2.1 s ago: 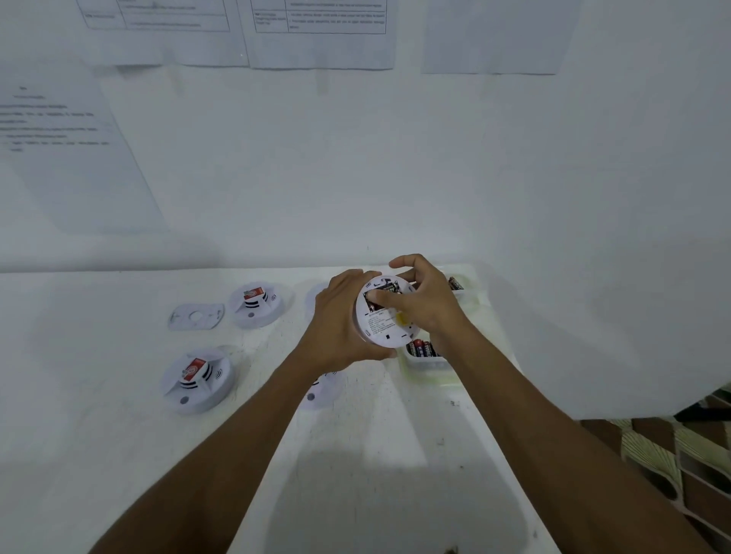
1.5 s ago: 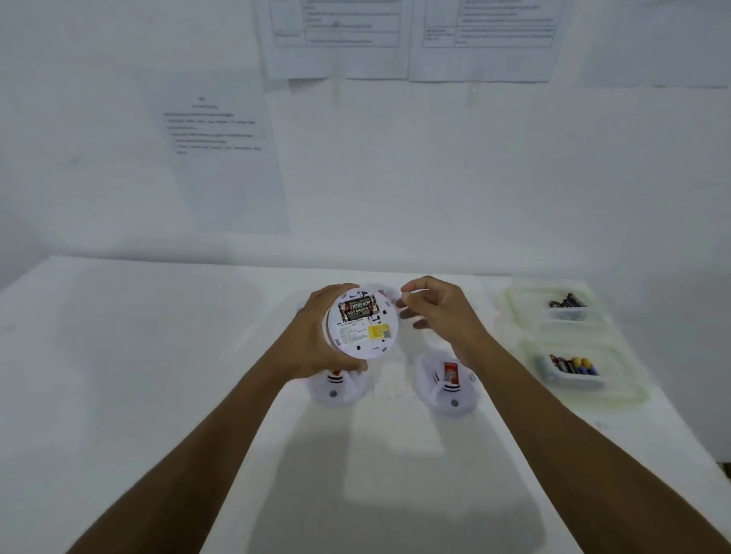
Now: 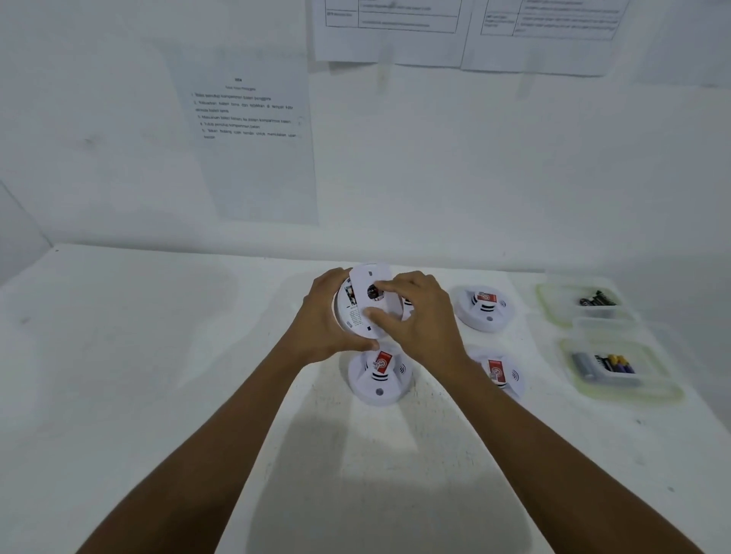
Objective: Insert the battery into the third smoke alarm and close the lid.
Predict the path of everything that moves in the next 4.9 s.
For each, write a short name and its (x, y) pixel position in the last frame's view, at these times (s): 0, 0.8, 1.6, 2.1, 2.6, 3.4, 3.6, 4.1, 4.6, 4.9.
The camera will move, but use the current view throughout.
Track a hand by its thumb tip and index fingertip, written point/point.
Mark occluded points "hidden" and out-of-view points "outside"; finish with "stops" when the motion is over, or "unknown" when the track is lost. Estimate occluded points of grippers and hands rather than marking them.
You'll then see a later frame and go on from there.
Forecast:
white round smoke alarm: (361, 306) (367, 300) (364, 298) (366, 302) (373, 302) (381, 298) (382, 297) (379, 295) stops
left hand: (386, 344)/(365, 275) (394, 334)/(370, 275) (391, 323)/(361, 266) (379, 311)/(359, 273) (361, 303)/(356, 274) (369, 304)/(365, 274) (370, 304)/(366, 273) (365, 301)/(363, 271) stops
right hand: (366, 310)/(376, 286) (368, 322)/(370, 280) (360, 296)/(379, 278) (375, 290)/(372, 285) (377, 320)/(389, 284) (382, 315)/(399, 279) (383, 315)/(399, 279) (392, 303)/(397, 277) stops

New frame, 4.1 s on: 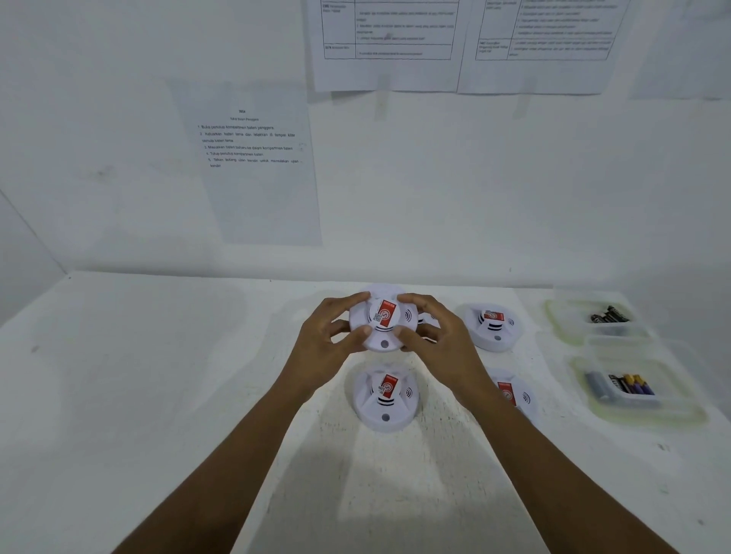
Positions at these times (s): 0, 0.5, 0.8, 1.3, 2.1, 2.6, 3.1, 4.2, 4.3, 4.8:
white round smoke alarm: (383, 318) (383, 317) (382, 315) (381, 313) (381, 313) (378, 314) (377, 316) (357, 324) (353, 326) (345, 318)
left hand: (369, 325)/(366, 294) (369, 324)/(366, 294) (368, 322)/(366, 292) (368, 317)/(365, 289) (367, 318)/(365, 289) (365, 321)/(363, 292) (362, 322)/(360, 294) (349, 333)/(345, 303) (345, 335)/(342, 307) (339, 313)/(331, 300)
right hand: (396, 326)/(401, 299) (398, 325)/(399, 299) (396, 322)/(399, 297) (396, 318)/(398, 295) (395, 318)/(396, 296) (392, 320)/(393, 297) (390, 322)/(391, 299) (366, 333)/(369, 306) (361, 334)/(361, 309) (364, 313)/(362, 296)

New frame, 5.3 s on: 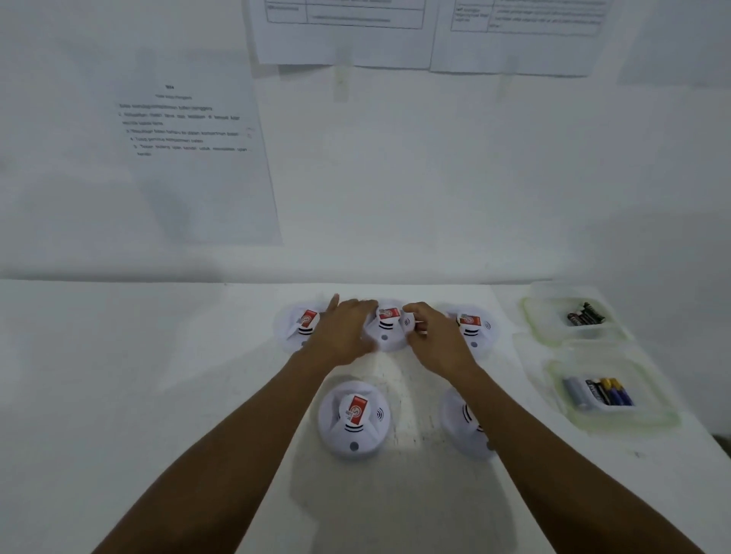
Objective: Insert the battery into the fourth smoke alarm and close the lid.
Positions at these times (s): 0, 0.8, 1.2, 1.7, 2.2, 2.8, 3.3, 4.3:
white round smoke alarm: (388, 326) (406, 325) (404, 348) (395, 347) (398, 347) (338, 331) (342, 332) (370, 336)
white plastic alarm lid: hidden (410, 324) (410, 348) (402, 350) (404, 348) (417, 314) (396, 338) (396, 338)
blue and yellow battery: hidden hidden hidden hidden hidden (327, 319) (331, 319) (377, 325)
blue and yellow battery: hidden hidden hidden hidden hidden (334, 328) (338, 328) (384, 326)
left hand: (382, 341)/(376, 304) (410, 369)/(386, 295) (413, 403)/(404, 310) (408, 402)/(395, 319) (408, 399)/(399, 323) (354, 380)/(336, 308) (351, 380)/(339, 307) (381, 358)/(369, 322)
right hand: (409, 327)/(403, 315) (435, 332)/(433, 302) (440, 353)/(430, 327) (397, 379)/(407, 315) (396, 382)/(403, 314) (431, 301)/(418, 299) (396, 308)/(385, 305) (369, 338)/(371, 318)

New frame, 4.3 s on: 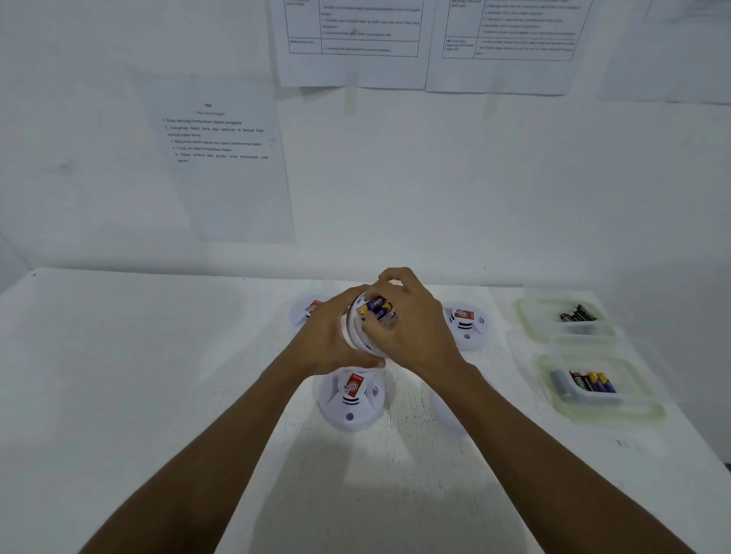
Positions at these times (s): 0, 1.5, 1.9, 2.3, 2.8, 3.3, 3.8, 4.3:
white round smoke alarm: (370, 323) (574, 361) (578, 370) (591, 368) (612, 360) (586, 346) (562, 328) (546, 315)
blue and yellow battery: (372, 304) (618, 384) stops
blue and yellow battery: (382, 311) (562, 351) (567, 357) (576, 357) (591, 347) (639, 379) (626, 385) (626, 385)
left hand: (377, 339)/(369, 309) (581, 408)/(567, 327) (591, 415)/(588, 341) (603, 411)/(607, 339) (653, 405)/(623, 337) (599, 391)/(585, 316) (574, 371)/(556, 299) (564, 353)/(537, 285)
right hand: (365, 315)/(368, 300) (630, 347)/(619, 347) (593, 354)/(586, 349) (602, 345)/(597, 347) (617, 332)/(626, 337) (638, 358)/(640, 362) (616, 319)/(614, 320) (563, 319)/(559, 308)

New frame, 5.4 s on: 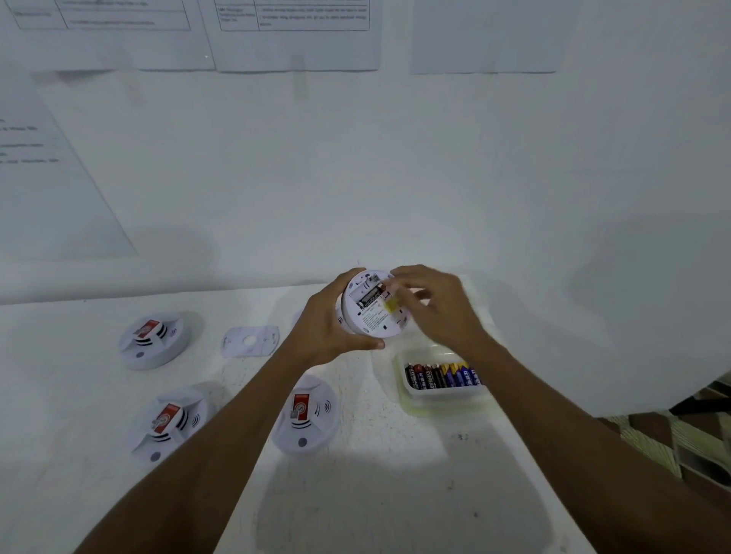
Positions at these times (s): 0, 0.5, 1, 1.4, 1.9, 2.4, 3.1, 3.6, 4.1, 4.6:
white round smoke alarm: (372, 304) (371, 298) (365, 308) (342, 320) (285, 340) (154, 340) (186, 342) (205, 347) (197, 351) (191, 356)
white plastic alarm lid: (250, 340) (250, 340) (250, 340) (250, 340) (249, 341) (249, 342) (218, 323) (218, 342) (217, 345) (214, 349)
black battery: (370, 297) (366, 290) (361, 300) (328, 312) (278, 330) (150, 332) (180, 339) hidden hidden hidden
black battery: hidden hidden (374, 274) (331, 309) (277, 319) (142, 324) (173, 329) hidden hidden hidden
left hand: (383, 345)/(371, 275) (380, 339)/(366, 271) (379, 347)/(363, 282) (353, 361)/(341, 299) (299, 380)/(286, 307) (162, 389)/(153, 309) (197, 387)/(185, 314) (224, 387)/(203, 315) (214, 394)/(195, 320) (212, 400)/(194, 325)
right hand: (396, 284)/(387, 281) (434, 306)/(434, 295) (384, 274)/(388, 266) (322, 319)/(321, 308) (267, 319)/(290, 273) (240, 365)/(237, 329) (233, 309)/(222, 298) (192, 358)/(212, 325) (194, 370)/(209, 331) (185, 366)/(211, 328)

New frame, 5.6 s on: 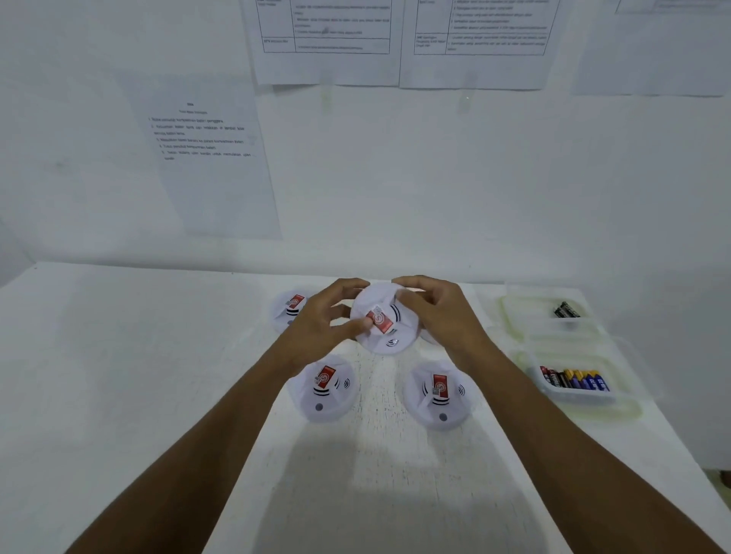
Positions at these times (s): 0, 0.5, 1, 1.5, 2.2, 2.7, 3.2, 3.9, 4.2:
white round smoke alarm: (385, 319) (383, 316) (393, 324) (397, 325) (395, 326) (397, 330) (397, 333) (397, 323) (396, 319)
left hand: (374, 319)/(369, 286) (367, 318)/(358, 299) (381, 333)/(373, 297) (386, 335)/(381, 298) (381, 337)/(377, 301) (382, 339)/(382, 307) (384, 340)/(384, 307) (385, 331)/(385, 298) (384, 324)/(383, 292)
right hand: (400, 291)/(392, 285) (397, 326)/(407, 302) (393, 343)/(406, 302) (399, 344)/(410, 301) (407, 337)/(410, 303) (412, 339)/(413, 311) (411, 342)/(413, 314) (411, 331)/(414, 304) (409, 325)/(411, 299)

